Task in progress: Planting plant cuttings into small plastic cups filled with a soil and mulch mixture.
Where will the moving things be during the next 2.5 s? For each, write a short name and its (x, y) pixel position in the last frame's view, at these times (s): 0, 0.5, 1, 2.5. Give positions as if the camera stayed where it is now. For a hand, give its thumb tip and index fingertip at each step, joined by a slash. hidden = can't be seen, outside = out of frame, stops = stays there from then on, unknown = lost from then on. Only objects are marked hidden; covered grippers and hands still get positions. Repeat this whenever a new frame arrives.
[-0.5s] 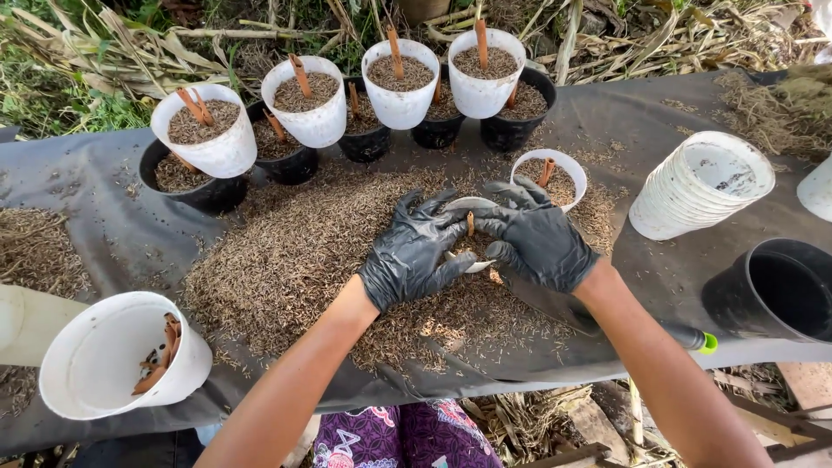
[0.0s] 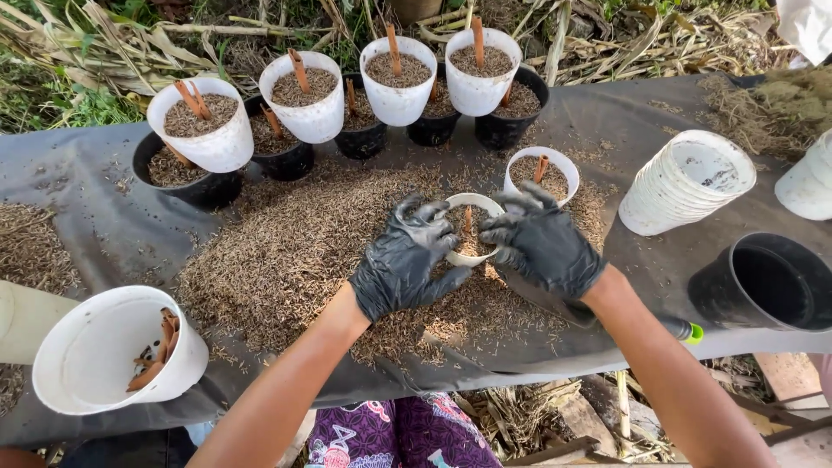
right hand: (488, 257)/(482, 231) (477, 281)/(476, 248) (486, 278)/(488, 251) (487, 270)/(485, 228)

